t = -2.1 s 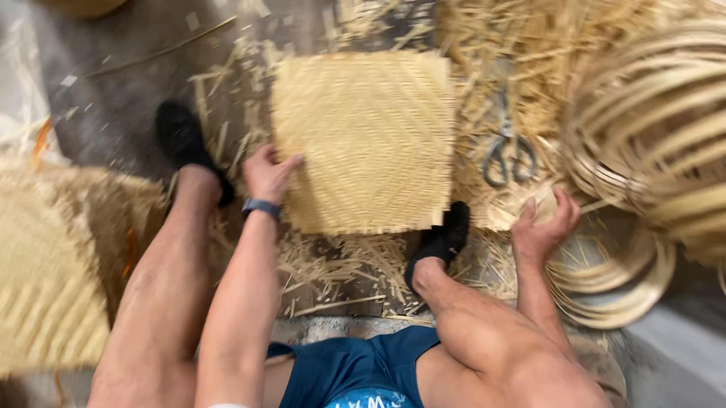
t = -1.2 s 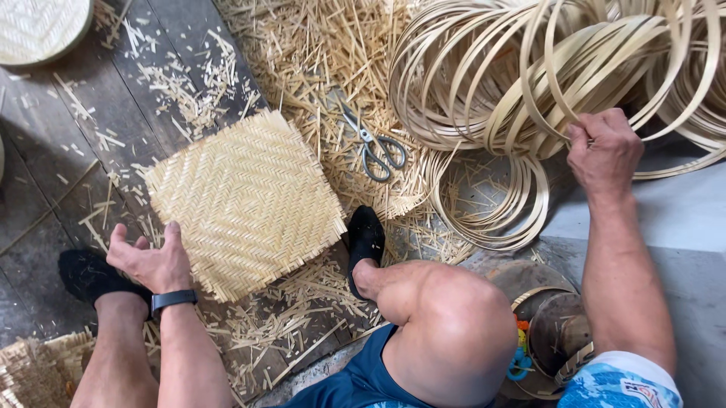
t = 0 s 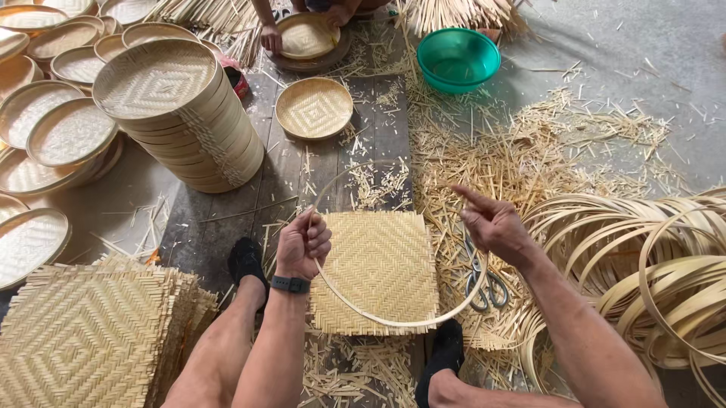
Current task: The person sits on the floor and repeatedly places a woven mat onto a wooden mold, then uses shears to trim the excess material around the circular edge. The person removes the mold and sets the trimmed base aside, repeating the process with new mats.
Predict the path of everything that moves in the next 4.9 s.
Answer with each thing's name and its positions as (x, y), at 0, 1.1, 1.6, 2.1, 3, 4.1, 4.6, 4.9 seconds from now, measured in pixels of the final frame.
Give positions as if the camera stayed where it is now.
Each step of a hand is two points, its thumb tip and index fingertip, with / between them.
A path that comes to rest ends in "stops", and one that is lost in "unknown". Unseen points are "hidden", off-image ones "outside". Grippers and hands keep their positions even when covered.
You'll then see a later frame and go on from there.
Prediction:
square woven bamboo mat: (372, 272) (372, 272) (372, 272) (372, 272) (372, 272) (372, 272) (372, 272) (368, 258)
thin bamboo hoop: (399, 244) (366, 254) (364, 252) (365, 255) (370, 244) (373, 264) stops
left hand: (306, 211)/(314, 223) (313, 253)/(309, 247) (314, 257)/(307, 254) (315, 262)/(308, 260) (322, 257)/(316, 252) (366, 220)/(364, 207) (367, 210)/(364, 211) (366, 214)/(367, 215)
right hand: (465, 218)/(451, 190) (418, 249)/(418, 239) (416, 248)/(416, 240) (412, 251)/(415, 245) (419, 246)/(422, 240) (352, 319)/(351, 278) (346, 320)/(351, 282) (370, 239)/(375, 218)

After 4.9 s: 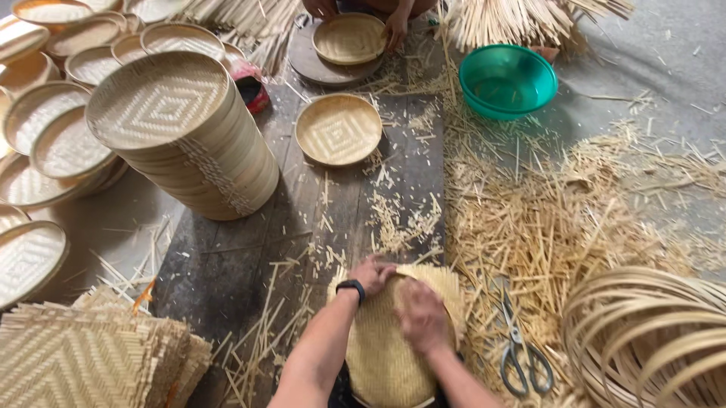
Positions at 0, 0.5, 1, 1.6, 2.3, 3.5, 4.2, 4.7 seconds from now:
square woven bamboo mat: (391, 334) (397, 326) (399, 331) (392, 335) (392, 362) (411, 327) (410, 339) (406, 354)
thin bamboo hoop: (397, 340) (398, 330) (400, 334) (393, 338) (391, 363) (406, 333) (407, 345) (404, 358)
round wooden mold: hidden hidden hidden hidden hidden (405, 303) (404, 343) (403, 358)
left hand: (392, 273)/(393, 271) (396, 264)/(395, 266) (402, 267)/(394, 276) (372, 269)/(367, 277) (350, 308)/(344, 307) (309, 313)/(333, 304) outside outside/(472, 396)
right hand: (396, 311)/(404, 285) (425, 271)/(427, 270) (443, 289)/(436, 309) (441, 292)/(441, 310) outside/(359, 395) (498, 325)/(475, 318) (415, 345)/(412, 303) (422, 359)/(427, 322)

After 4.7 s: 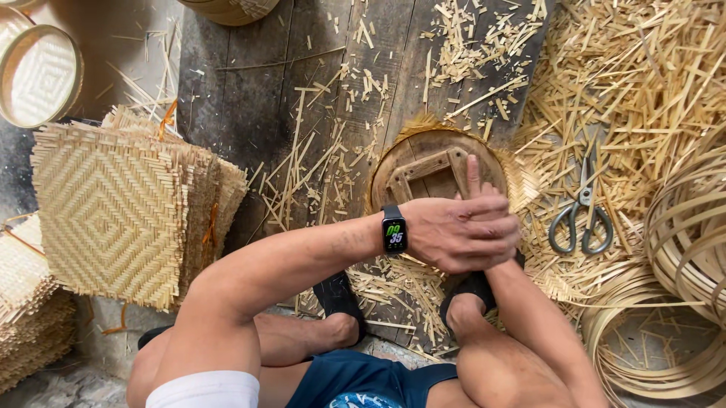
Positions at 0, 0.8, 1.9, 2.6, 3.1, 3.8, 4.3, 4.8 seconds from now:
square woven bamboo mat: (440, 190) (420, 183) (421, 183) (423, 180) (423, 178) (420, 183) (417, 183) (414, 182)
thin bamboo hoop: (439, 193) (418, 185) (419, 181) (424, 180) (424, 179) (423, 184) stops
round wooden mold: (437, 193) (419, 185) (419, 181) (425, 181) (424, 181) (423, 184) (419, 187) (416, 185)
gray metal shears: (584, 198) (557, 215) (504, 190) (494, 165) (491, 162) (509, 189) (503, 183) (504, 182)
left hand: (470, 260)/(509, 247) (426, 182)/(408, 135) (438, 218)/(465, 175) (418, 227)/(466, 198) (458, 221)/(439, 169) (423, 240)/(440, 192) (446, 209)/(415, 158) (446, 212)/(429, 158)
right hand: (459, 196)/(476, 157) (545, 244)/(560, 238) (518, 199)/(528, 206) (498, 181)/(525, 179) (504, 183)/(521, 180) (525, 199)/(535, 201) (515, 193)/(532, 191) (509, 197)/(528, 183)

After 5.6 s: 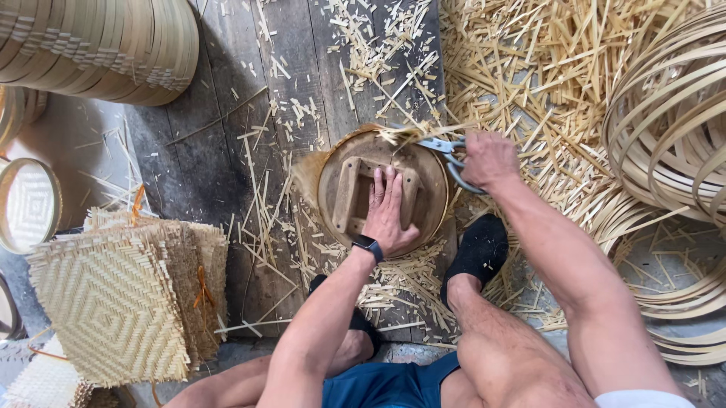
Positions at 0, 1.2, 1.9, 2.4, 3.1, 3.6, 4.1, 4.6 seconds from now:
thin bamboo hoop: (383, 193) (388, 195) (389, 198) (389, 199) (388, 204) (396, 210) (390, 211) (390, 206)
round wooden mold: (382, 195) (386, 195) (387, 198) (387, 199) (387, 204) (397, 211) (392, 213) (388, 206)
gray metal shears: (447, 148) (464, 161) (453, 156) (460, 159) (528, 136) (547, 143) stops
left hand: (412, 227)/(398, 170) (428, 217)/(394, 173) (417, 240)/(403, 185) (397, 249)/(409, 199) (393, 246)/(408, 216) (430, 152)/(423, 150) (426, 147)/(416, 145) (334, 178)/(330, 180)
right hand: (475, 154)/(483, 149) (489, 157)/(495, 151) (480, 158)/(491, 161) (487, 163)/(499, 163) (517, 145)/(530, 151) (453, 213)/(463, 210) (450, 212)/(455, 214) (449, 216)/(454, 211)

